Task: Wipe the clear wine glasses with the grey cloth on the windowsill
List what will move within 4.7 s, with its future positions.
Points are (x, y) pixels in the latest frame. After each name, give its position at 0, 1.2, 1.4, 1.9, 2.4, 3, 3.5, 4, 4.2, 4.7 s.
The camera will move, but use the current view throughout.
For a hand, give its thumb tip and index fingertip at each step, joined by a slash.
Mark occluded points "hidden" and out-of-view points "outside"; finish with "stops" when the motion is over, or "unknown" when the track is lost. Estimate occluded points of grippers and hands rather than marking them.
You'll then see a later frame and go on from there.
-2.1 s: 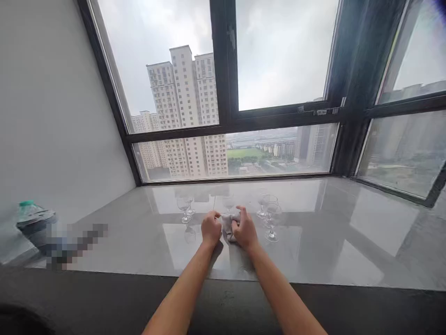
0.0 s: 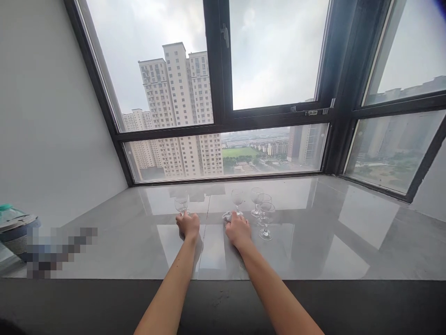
grey cloth: (228, 218) (222, 224) (224, 223) (223, 226) (220, 228) (217, 232) (212, 238) (213, 240) (217, 228) (212, 232)
clear wine glass: (182, 207) (206, 206) (207, 206) (207, 206) (206, 207) (205, 206) (202, 206) stops
left hand: (195, 215)/(189, 212) (200, 219)/(202, 213) (200, 219)/(202, 213) (201, 219)/(203, 213) (200, 218)/(203, 213) (200, 218)/(201, 213) (197, 216)/(197, 212) stops
right hand: (232, 223)/(233, 213) (227, 225)/(228, 211) (229, 227)/(231, 210) (227, 224)/(230, 214) (227, 234)/(224, 219) (223, 224)/(224, 216) (217, 239)/(212, 221) (213, 244)/(215, 222) (225, 231)/(219, 216) (216, 232)/(213, 225)

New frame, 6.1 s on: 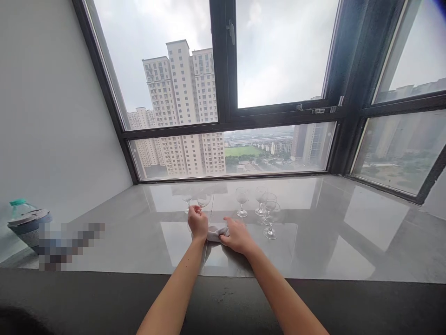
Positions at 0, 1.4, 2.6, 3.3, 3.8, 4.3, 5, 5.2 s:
grey cloth: (217, 233) (231, 219) (231, 215) (230, 217) (307, 226) (308, 230) (306, 229) (305, 227)
clear wine glass: (203, 202) (221, 218) (221, 215) (210, 206) (226, 214) (249, 209) (246, 205) (245, 204)
left hand: (200, 214)/(200, 209) (212, 222)/(220, 216) (216, 217)/(222, 212) (218, 208)/(221, 209) (232, 223)/(231, 225) (249, 222)/(246, 220) (246, 220)/(239, 220) (246, 220)/(238, 219)
right hand: (223, 236)/(224, 220) (236, 224)/(233, 211) (236, 219)/(234, 209) (234, 223)/(233, 212) (317, 234)/(318, 223) (317, 236)/(315, 230) (315, 235)/(312, 230) (314, 234)/(311, 229)

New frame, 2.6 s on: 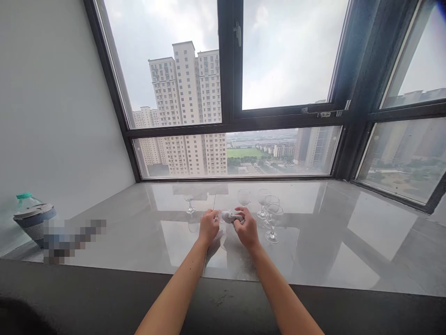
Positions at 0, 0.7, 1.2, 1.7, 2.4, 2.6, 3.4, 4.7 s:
grey cloth: (232, 217) (231, 218) (310, 231) (311, 235) (308, 233) stops
clear wine glass: (222, 216) (211, 206) (227, 216) (250, 211) (247, 207) (246, 206) (250, 213) (250, 213)
clear wine glass: (189, 202) (189, 202) (189, 202) (189, 202) (189, 202) (189, 202) (186, 196) (207, 218)
left hand: (217, 218)/(223, 213) (220, 209)/(222, 210) (233, 225)/(231, 227) (250, 224)/(247, 222) (247, 222)/(239, 222) (247, 223)/(239, 221) (191, 206)/(187, 209) (212, 229)/(214, 231)
right hand: (238, 221)/(235, 211) (235, 225)/(234, 214) (320, 239)/(321, 228) (320, 241)/(317, 235) stops

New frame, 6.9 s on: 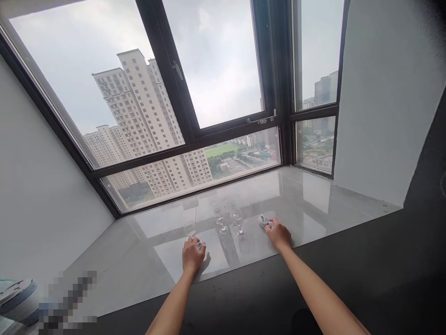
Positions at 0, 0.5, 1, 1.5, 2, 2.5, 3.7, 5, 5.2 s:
grey cloth: (266, 222) (265, 223) (265, 222) (267, 222) (269, 221) (269, 220) (214, 228) (222, 234) (223, 240)
clear wine glass: (192, 234) (193, 234) (193, 235) (193, 232) (193, 233) (195, 234) (203, 237) (202, 231) (202, 230)
right hand: (270, 226)/(269, 223) (270, 225)/(269, 223) (270, 225)/(269, 222) (271, 224)/(271, 221) (272, 223)/(272, 220) (273, 224)/(273, 220) (227, 229)/(216, 221) (223, 235)/(229, 227) (224, 242)/(228, 233)

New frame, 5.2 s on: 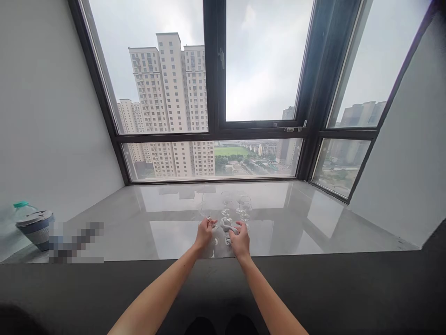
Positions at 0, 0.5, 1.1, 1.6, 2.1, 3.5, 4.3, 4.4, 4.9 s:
grey cloth: (230, 227) (263, 228) (272, 228) stops
clear wine glass: (210, 214) (228, 216) (235, 221) (238, 218) (235, 220) (234, 215) (234, 216) (233, 215) (201, 205)
left hand: (215, 221)/(217, 224) (231, 224)/(232, 228) (236, 229)/(235, 231) (237, 229)/(232, 219) (237, 228)/(233, 220) (235, 225)/(232, 222) (236, 226)/(232, 221) (236, 226)/(232, 222) (202, 217)/(200, 216)
right hand: (231, 229)/(236, 223) (261, 232)/(266, 224) (275, 232)/(279, 224) (274, 231)/(276, 224) stops

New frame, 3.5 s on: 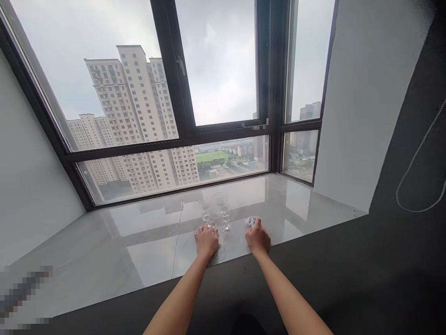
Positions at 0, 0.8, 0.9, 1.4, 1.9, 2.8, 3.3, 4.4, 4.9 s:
clear wine glass: hidden hidden hidden (206, 208) (206, 208) (206, 208) (206, 208) (202, 217) (138, 247)
clear wine glass: (210, 220) (210, 220) (210, 220) (174, 217) (160, 217) (148, 221) stops
left hand: (216, 230)/(214, 227) (216, 231)/(213, 227) (217, 231)/(213, 227) (181, 230)/(179, 229) (165, 228)/(159, 229) (152, 232)/(146, 238) (147, 240)/(136, 245) (209, 233)/(207, 224) (161, 273)/(162, 258)

